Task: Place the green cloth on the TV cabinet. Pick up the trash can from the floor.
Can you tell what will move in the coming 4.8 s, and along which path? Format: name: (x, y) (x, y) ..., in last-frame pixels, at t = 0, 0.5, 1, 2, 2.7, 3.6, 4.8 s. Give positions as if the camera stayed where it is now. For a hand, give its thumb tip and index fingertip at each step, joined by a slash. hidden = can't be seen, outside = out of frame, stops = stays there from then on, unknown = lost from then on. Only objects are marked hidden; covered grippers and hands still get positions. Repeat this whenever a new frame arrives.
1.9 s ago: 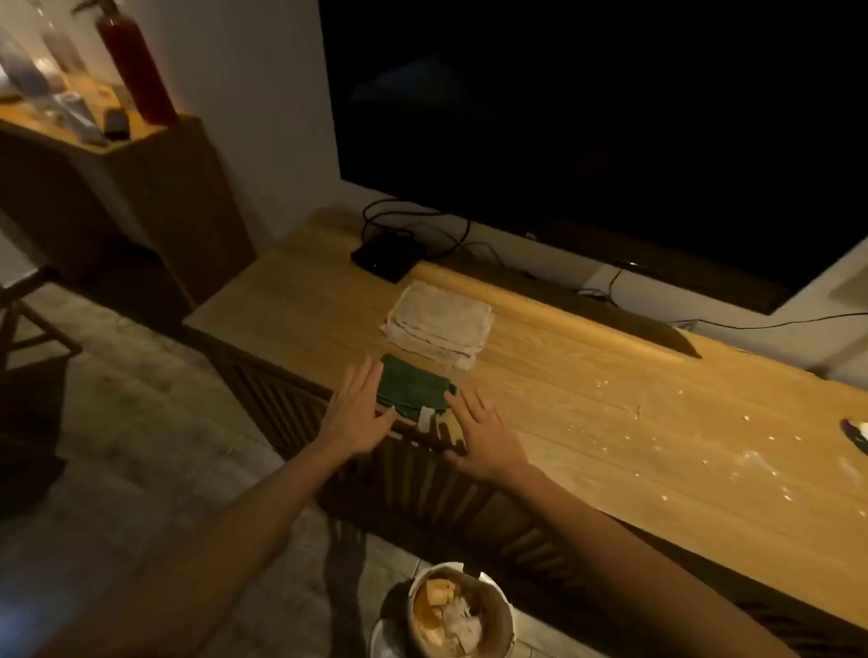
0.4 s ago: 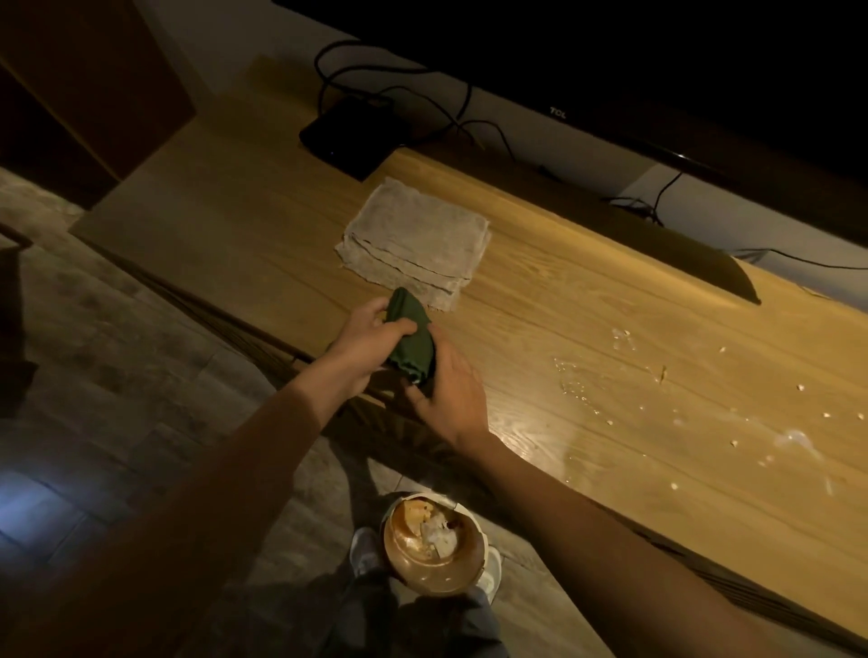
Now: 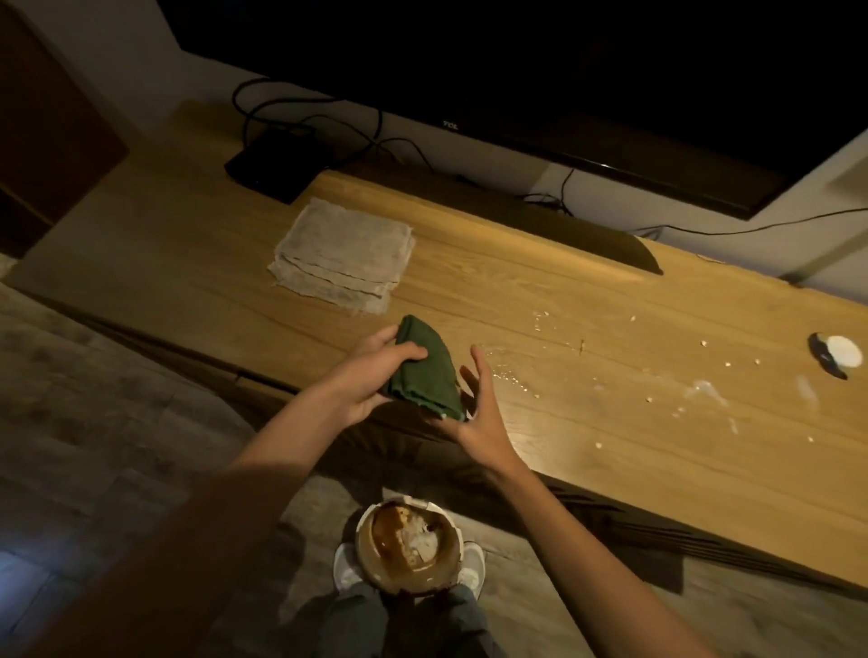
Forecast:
green cloth: (426, 369) (545, 432) (523, 440) (514, 437) stops
round beige trash can: (408, 545) (408, 545) (408, 545) (408, 545) (408, 545) (408, 540) (441, 578)
left hand: (426, 349)/(425, 328) (537, 412)/(546, 397) (493, 418)/(497, 409) (419, 476)/(412, 469) (364, 597)/(348, 598) (398, 588)/(388, 583) (420, 638)/(394, 643)
right hand: (422, 421)/(469, 350) (595, 443)/(567, 418) (566, 447)/(574, 423) (550, 504)/(561, 515) (462, 561)/(472, 534) (458, 543)/(461, 538) (519, 580)/(519, 572)

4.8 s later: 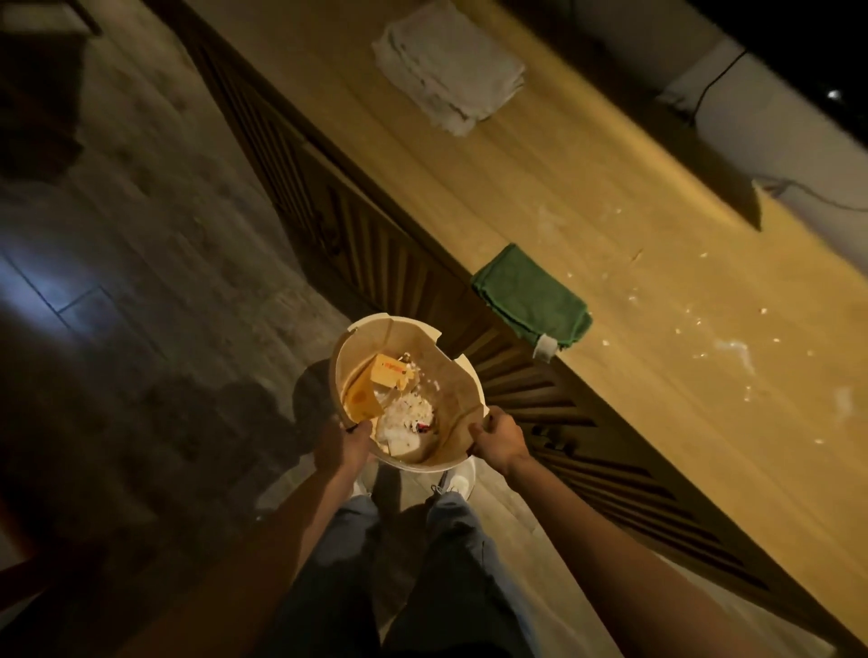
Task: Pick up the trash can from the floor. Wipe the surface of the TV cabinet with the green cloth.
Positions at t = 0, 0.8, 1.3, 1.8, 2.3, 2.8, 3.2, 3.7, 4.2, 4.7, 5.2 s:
green cloth: (532, 298) (496, 285) (501, 292) (498, 308) (578, 227) (640, 145) (612, 152) (528, 220) (419, 360) (478, 295) (663, 190)
round beige trash can: (407, 393) (425, 376) (443, 377) (448, 384) (453, 375) (444, 361) (443, 358) (451, 352) (453, 371) (473, 396) (477, 399)
left hand: (369, 422)/(345, 422) (403, 390)/(395, 398) (415, 398)/(404, 406) (423, 408)/(409, 411) (420, 393)/(422, 412) (414, 374)/(400, 402) (413, 375)/(403, 396) (416, 364)/(412, 389) (423, 388)/(413, 401) (435, 413)/(418, 413) (443, 420)/(419, 438)
right hand: (472, 424)/(475, 421) (505, 305)/(487, 274) (501, 310)/(490, 274) (513, 333)/(492, 294) (600, 268)/(595, 212) (666, 170)/(658, 122) (636, 165)/(629, 129) (551, 232)/(534, 198) (461, 368)/(428, 336) (513, 307)/(496, 277) (701, 199)/(698, 166)

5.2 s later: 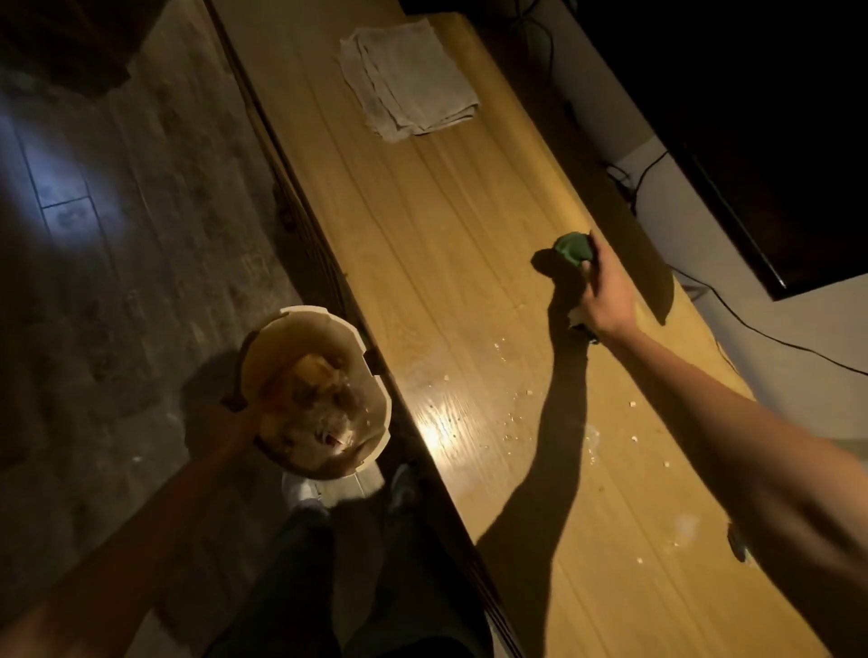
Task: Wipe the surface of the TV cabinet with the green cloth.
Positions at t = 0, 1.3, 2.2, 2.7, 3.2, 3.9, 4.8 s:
green cloth: (575, 251) (446, 302) (313, 421) (417, 374) (670, 334) (627, 337) (335, 491)
round beige trash can: (315, 393) (319, 408) (307, 447) (336, 454) (343, 463) (351, 480) (355, 497)
left hand: (261, 399)/(237, 410) (267, 414)/(263, 425) (255, 451)/(246, 458) (276, 471)/(264, 456) (287, 493)/(269, 493) (305, 495)/(285, 493) (298, 514)/(286, 506)
right hand: (587, 264)/(596, 231) (454, 316)/(448, 283) (330, 433)/(322, 398) (437, 392)/(436, 357) (670, 347)/(681, 322) (636, 356)/(647, 324) (368, 507)/(342, 467)

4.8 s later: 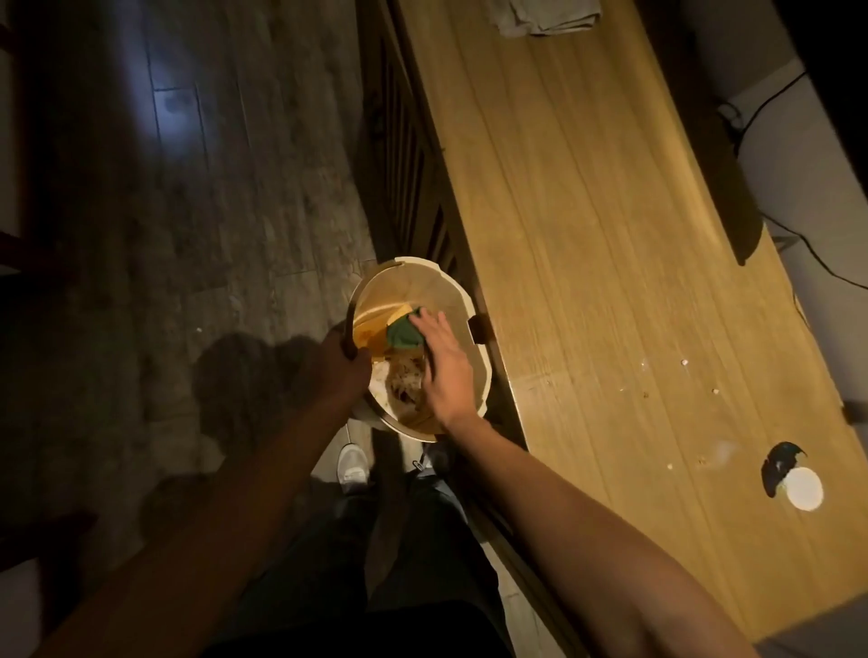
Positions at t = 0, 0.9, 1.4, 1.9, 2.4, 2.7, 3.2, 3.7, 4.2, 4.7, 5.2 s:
green cloth: (404, 332) (568, 347) (796, 336) (802, 352) (675, 340) (570, 356) (409, 445) (465, 449) (569, 438) (801, 411) (828, 405)
round beige trash can: (416, 349) (429, 404) (427, 403) (428, 408) (434, 416) (435, 418) (436, 443) (429, 460) (447, 467) (447, 480) (446, 484)
left hand: (366, 347)/(355, 343) (378, 393)/(366, 390) (388, 406)/(365, 410) (382, 414)/(372, 421) (397, 415)/(376, 401) (392, 423)/(384, 426) (382, 437)/(374, 430) (383, 447)/(375, 455) (397, 455)/(384, 462) (403, 485)/(385, 491) (400, 494)/(391, 502)
right hand: (429, 355)/(415, 312) (578, 368)/(585, 335) (806, 356)/(819, 326) (808, 373)/(824, 349) (679, 356)/(691, 325) (573, 374)/(581, 338) (429, 473)/(424, 425) (476, 463)/(478, 432) (583, 460)/(587, 428) (814, 430)/(818, 404) (840, 424)/(850, 401)

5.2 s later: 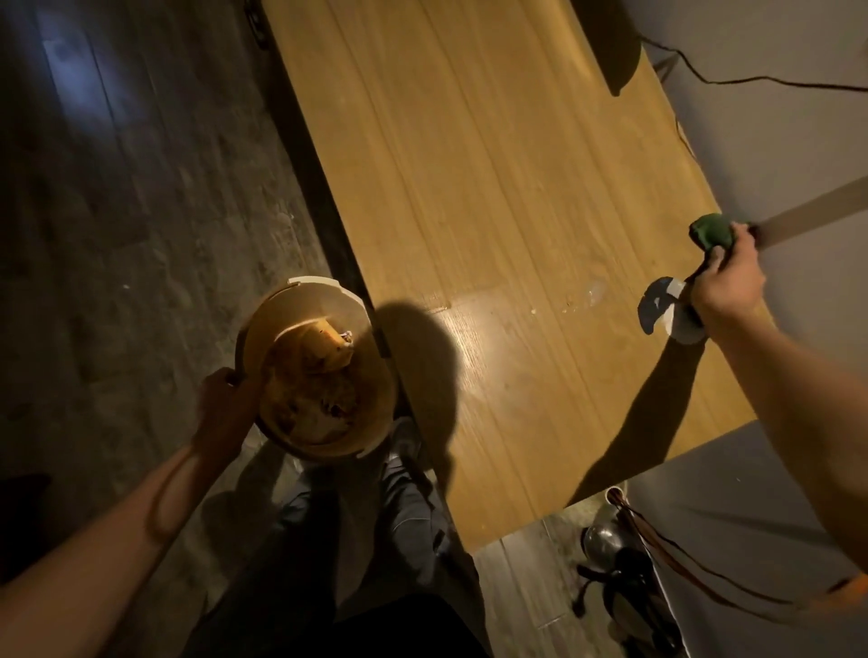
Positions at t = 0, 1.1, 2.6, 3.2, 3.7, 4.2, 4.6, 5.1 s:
green cloth: (712, 235) (360, 318) (702, 324) (679, 324) (465, 352) (271, 496) (319, 462) (616, 403)
round beige trash can: (319, 369) (311, 373) (334, 425) (338, 433) (335, 439) (311, 476) (309, 495) (334, 478)
left hand: (260, 378)/(255, 389) (255, 374)/(253, 375) (269, 443)/(260, 455) (283, 441)/(275, 454) (278, 443)/(271, 456) (251, 481)/(228, 502) (248, 491)/(226, 511) (267, 484)/(255, 494)
right hand: (722, 251)/(736, 227) (359, 337)/(359, 299) (714, 345)/(727, 316) (670, 341)/(694, 310) (461, 371)/(467, 326) (276, 525)/(279, 478) (338, 481)/(332, 444) (620, 420)/(632, 383)

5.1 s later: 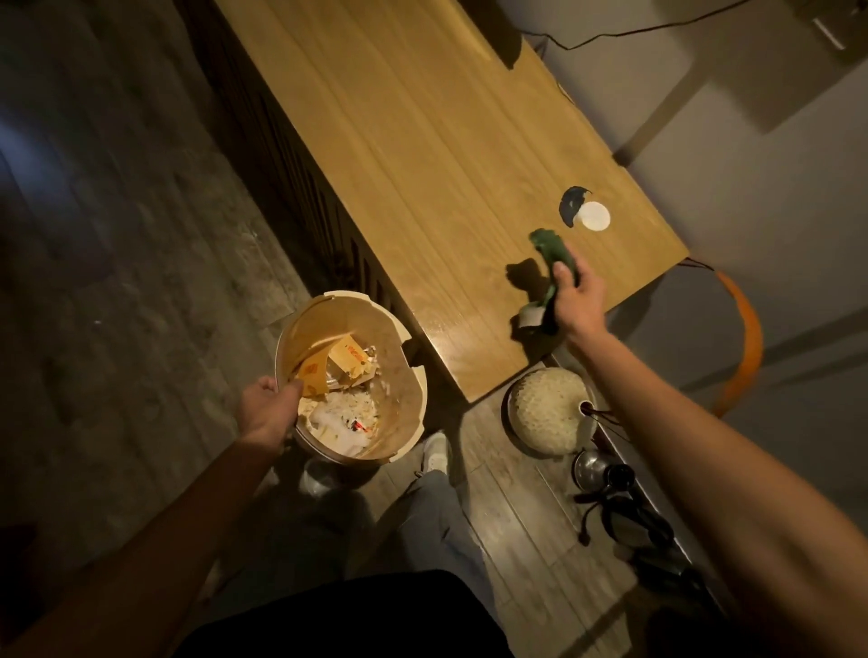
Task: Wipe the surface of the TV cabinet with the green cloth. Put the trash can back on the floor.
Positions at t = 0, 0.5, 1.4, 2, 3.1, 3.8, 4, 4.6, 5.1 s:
green cloth: (553, 258) (644, 225) (358, 365) (356, 369) (473, 363) (368, 388) (338, 376) (258, 274) (250, 203)
round beige trash can: (351, 377) (355, 372) (357, 379) (319, 404) (376, 407) (315, 409) (287, 404) (228, 328) (223, 258)
left hand: (296, 390)/(288, 396) (307, 398)/(297, 401) (309, 402)/(299, 409) (269, 428)/(261, 435) (330, 423)/(318, 430) (265, 425)/(255, 436) (237, 422)/(228, 432) (178, 348)/(171, 356) (175, 274)/(173, 284)
right hand: (558, 266)/(561, 243) (657, 239)/(656, 217) (386, 381)/(368, 348) (380, 388)/(368, 357) (476, 393)/(475, 353) (382, 401)/(384, 377) (355, 388)/(356, 362) (273, 280)/(271, 257) (265, 207)/(265, 194)

